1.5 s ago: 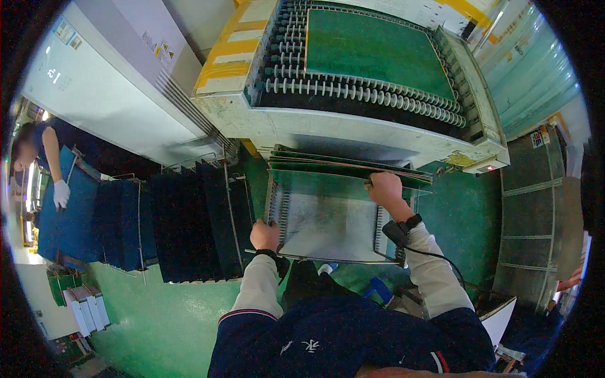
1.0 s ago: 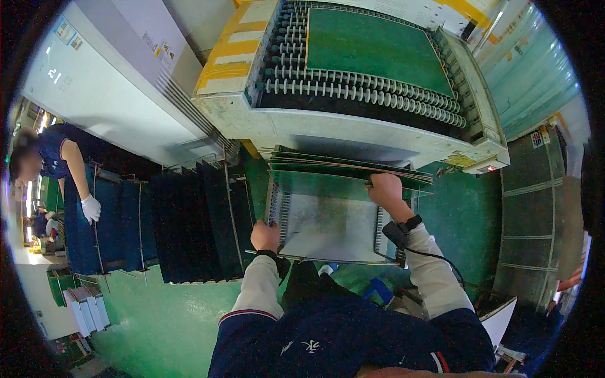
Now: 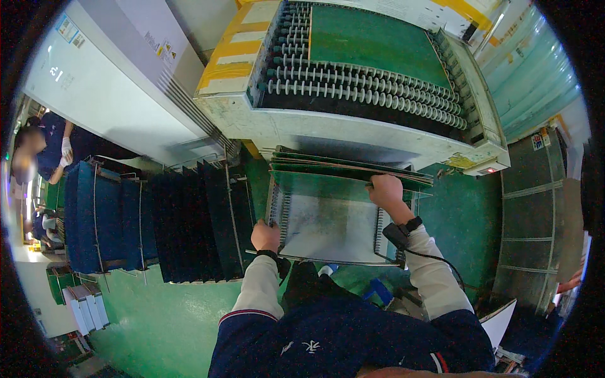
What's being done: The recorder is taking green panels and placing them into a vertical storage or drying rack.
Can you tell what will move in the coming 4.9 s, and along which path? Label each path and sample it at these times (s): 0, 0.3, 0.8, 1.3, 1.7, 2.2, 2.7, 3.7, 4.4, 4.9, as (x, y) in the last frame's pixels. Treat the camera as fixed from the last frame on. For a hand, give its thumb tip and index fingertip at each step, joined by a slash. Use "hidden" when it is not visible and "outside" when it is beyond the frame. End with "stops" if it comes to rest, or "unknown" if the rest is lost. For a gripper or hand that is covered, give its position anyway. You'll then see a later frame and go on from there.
green rectangular panel: (338, 182) (339, 182) (339, 183) (338, 182) (338, 183) (355, 165) (395, 119) (385, 83) (381, 80) (370, 85)
right hand: (368, 187)/(375, 187) (368, 188)/(375, 187) (367, 188)/(375, 187) (368, 188)/(375, 187) (367, 189)/(374, 187) (431, 177)/(435, 170) (421, 174)/(420, 166) (379, 147)/(374, 153) (381, 138)/(374, 146) (379, 132)/(369, 142)

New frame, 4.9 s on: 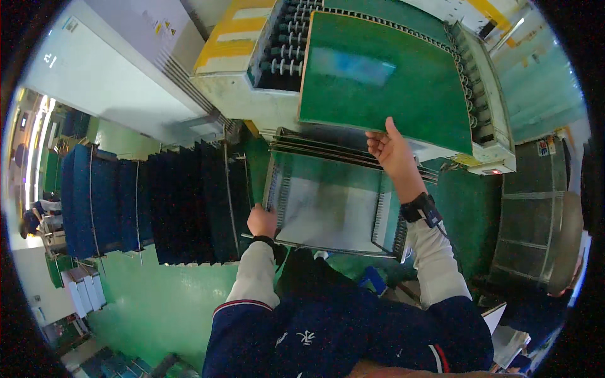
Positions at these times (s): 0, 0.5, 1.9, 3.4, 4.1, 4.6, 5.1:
green rectangular panel: (386, 76) (388, 32) stops
right hand: (386, 121)/(375, 131) (356, 193)/(355, 174) (367, 175)/(371, 170) stops

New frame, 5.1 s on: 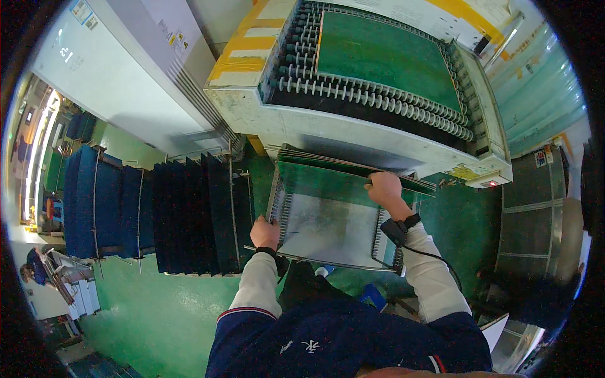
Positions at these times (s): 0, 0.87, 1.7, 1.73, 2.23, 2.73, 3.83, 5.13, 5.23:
green rectangular panel: (340, 180) (340, 180) (340, 180) (340, 180) (341, 183) (343, 176) (393, 134) (391, 110) (390, 107)
right hand: (366, 187)/(372, 185) (366, 187)/(373, 184) (366, 187)/(373, 185) (367, 187)/(373, 185) (367, 191)/(373, 190) (410, 192)/(414, 187) (403, 184)/(403, 177) (395, 152)/(392, 152) (395, 149)/(391, 150)

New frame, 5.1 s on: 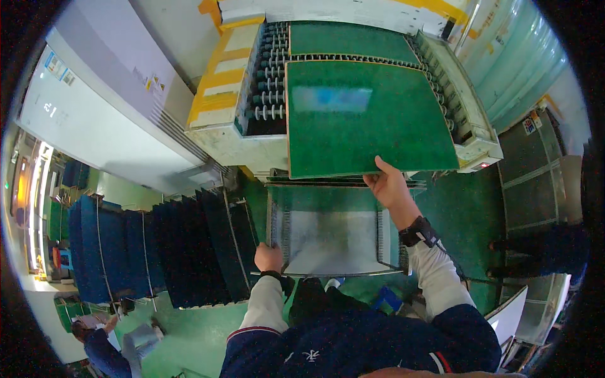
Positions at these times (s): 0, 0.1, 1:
green rectangular panel: (367, 117) (366, 115) (363, 105)
right hand: (378, 158)/(375, 158) (377, 156)/(374, 156) (366, 205)/(364, 181)

